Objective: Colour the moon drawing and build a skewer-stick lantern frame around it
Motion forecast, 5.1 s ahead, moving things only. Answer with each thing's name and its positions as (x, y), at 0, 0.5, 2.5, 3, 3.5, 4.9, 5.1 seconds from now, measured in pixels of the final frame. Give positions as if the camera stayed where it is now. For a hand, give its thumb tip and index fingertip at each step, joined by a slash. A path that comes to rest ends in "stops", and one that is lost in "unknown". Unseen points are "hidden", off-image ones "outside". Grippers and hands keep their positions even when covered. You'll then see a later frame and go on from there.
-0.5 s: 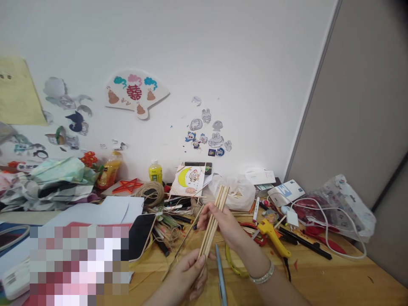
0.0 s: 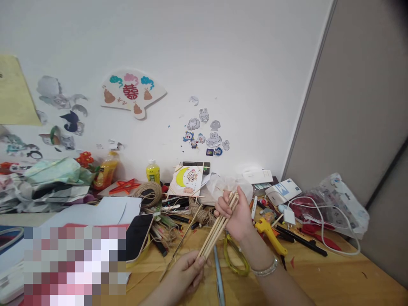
bundle of wooden sticks: (218, 228) (220, 230) (174, 280) (161, 290) (163, 281) (186, 264) (186, 263)
light blue craft knife: (219, 275) (219, 275) (219, 275) (219, 275) hidden (217, 251) (217, 251)
left hand: (207, 255)/(208, 269) (207, 255)/(202, 271) (185, 235)/(189, 247) (175, 225)/(169, 243) (151, 223)/(151, 233) (182, 229)/(186, 227) (183, 230)/(187, 228)
right hand: (235, 185)/(229, 202) (239, 187)/(242, 202) unknown

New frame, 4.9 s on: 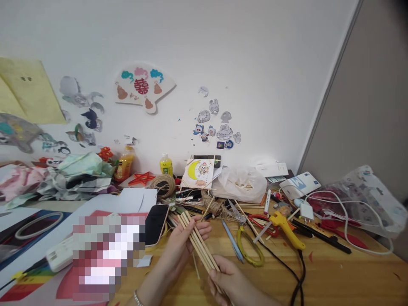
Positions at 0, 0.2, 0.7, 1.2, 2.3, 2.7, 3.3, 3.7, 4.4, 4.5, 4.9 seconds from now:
bundle of wooden sticks: (201, 251) (202, 250) (202, 244) (201, 245) (198, 248) (197, 249) (201, 251) (200, 251) (166, 230) (168, 231) (177, 249)
wooden stick: hidden hidden hidden hidden hidden hidden (207, 246) (207, 247) (228, 207) (230, 206) hidden
left hand: (196, 219)/(200, 216) (198, 219)/(201, 218) (198, 219)/(197, 219) (196, 221)/(196, 223) (186, 216)/(188, 220) (188, 216)/(188, 219) (190, 216)/(186, 219) (191, 217)/(187, 222) (153, 207)/(158, 205) (151, 208)/(158, 205) (170, 222)/(179, 229)
right hand: (209, 270)/(206, 274) (208, 267)/(202, 272) (210, 261)/(209, 273) (214, 259)/(212, 272) (211, 259)/(212, 277) (210, 259)/(214, 279) (212, 253)/(213, 267) (212, 254)/(215, 272) (247, 219)/(238, 217) (250, 217)/(239, 213) (245, 204)/(237, 204)

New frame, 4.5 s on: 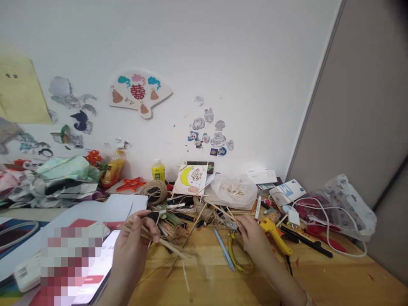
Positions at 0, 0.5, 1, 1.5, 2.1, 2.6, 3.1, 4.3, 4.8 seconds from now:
bundle of wooden sticks: (159, 240) (169, 257) (170, 249) (170, 250) (170, 253) (178, 255) stops
wooden stick: hidden hidden hidden hidden (226, 184) (180, 242) (183, 246) (197, 227) (222, 207)
left hand: (142, 215)/(149, 213) (162, 230)/(171, 237) (178, 229)/(183, 239) (170, 227)/(179, 238) (166, 219)/(173, 222) (175, 221)/(181, 221) (177, 222)/(177, 226) (176, 223)/(177, 223) (174, 222)/(177, 225)
right hand: (241, 224)/(231, 220) (236, 211)/(229, 211) (230, 208)/(230, 203) (234, 209)/(233, 204) (248, 190)/(249, 197) (199, 257)/(203, 262) (203, 260)/(198, 271) (225, 236)/(224, 242) (240, 209)/(238, 211)

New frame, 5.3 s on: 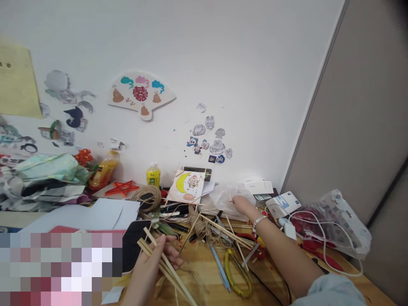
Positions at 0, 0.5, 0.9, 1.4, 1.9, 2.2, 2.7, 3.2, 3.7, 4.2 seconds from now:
wooden stick: hidden hidden hidden (245, 189) (233, 206) (203, 219) (212, 212) (216, 208) hidden hidden
left hand: (172, 230)/(173, 240) (174, 234)/(175, 242) (175, 234)/(176, 242) (174, 233)/(175, 242) (176, 235)/(178, 242) (180, 242)/(185, 246) (188, 247)/(186, 253) (182, 246)/(186, 252) (180, 243)/(184, 249) (181, 244)/(182, 255)
right hand: (230, 205)/(231, 200) (237, 209)/(238, 204) (239, 204)/(240, 200) (255, 177)/(256, 183) (255, 166)/(255, 172) (229, 175)/(227, 181) (231, 180)/(231, 180) (237, 175)/(236, 177) (228, 201)/(229, 199) (233, 198)/(234, 194)

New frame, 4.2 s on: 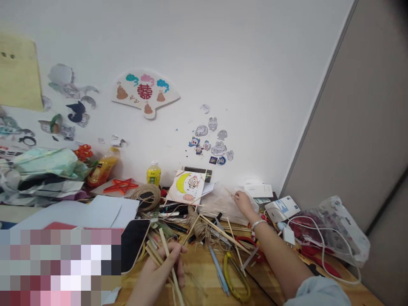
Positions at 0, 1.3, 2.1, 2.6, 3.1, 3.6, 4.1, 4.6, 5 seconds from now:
wooden stick: hidden (231, 203) (248, 192) (232, 201) (216, 217) (244, 192) (227, 204) hidden hidden
left hand: (182, 245)/(182, 257) (184, 247)/(183, 258) (183, 244)/(182, 254) (181, 245)/(186, 245) (186, 249)/(186, 260) (183, 246)/(188, 249) (182, 244)/(185, 252) (183, 244)/(184, 255) (183, 244)/(183, 255)
right hand: (232, 201)/(234, 196) (240, 212)/(241, 207) (266, 178)/(264, 182) (263, 179)/(257, 184) (240, 194)/(234, 195) (255, 181)/(253, 183) (234, 205)/(233, 206) (235, 208)/(236, 204) unknown

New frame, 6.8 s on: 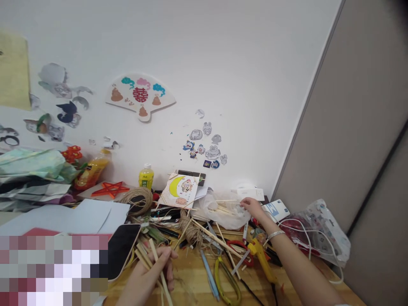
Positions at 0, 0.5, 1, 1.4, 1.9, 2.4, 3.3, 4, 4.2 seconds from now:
bundle of wooden sticks: (158, 273) (158, 272) (157, 271) (162, 272) (171, 288) (163, 284) (181, 282) (182, 289) (184, 292)
wooden stick: (228, 201) (228, 201) (228, 201) (243, 217) (178, 271) (168, 244) hidden hidden hidden
left hand: (173, 249)/(175, 259) (172, 248)/(174, 260) (170, 246)/(174, 257) (174, 245)/(178, 252) (186, 260)/(187, 266) (179, 253)/(178, 249) (199, 249)/(201, 240) (189, 235)/(192, 236) (193, 246)/(191, 251)
right hand: (238, 203)/(239, 202) (228, 210)/(229, 205) (240, 196)/(239, 198) (267, 188)/(260, 193) (186, 206)/(184, 211) outside/(154, 298) (182, 303)/(162, 286) (182, 284)/(169, 300) (181, 283)/(168, 298)

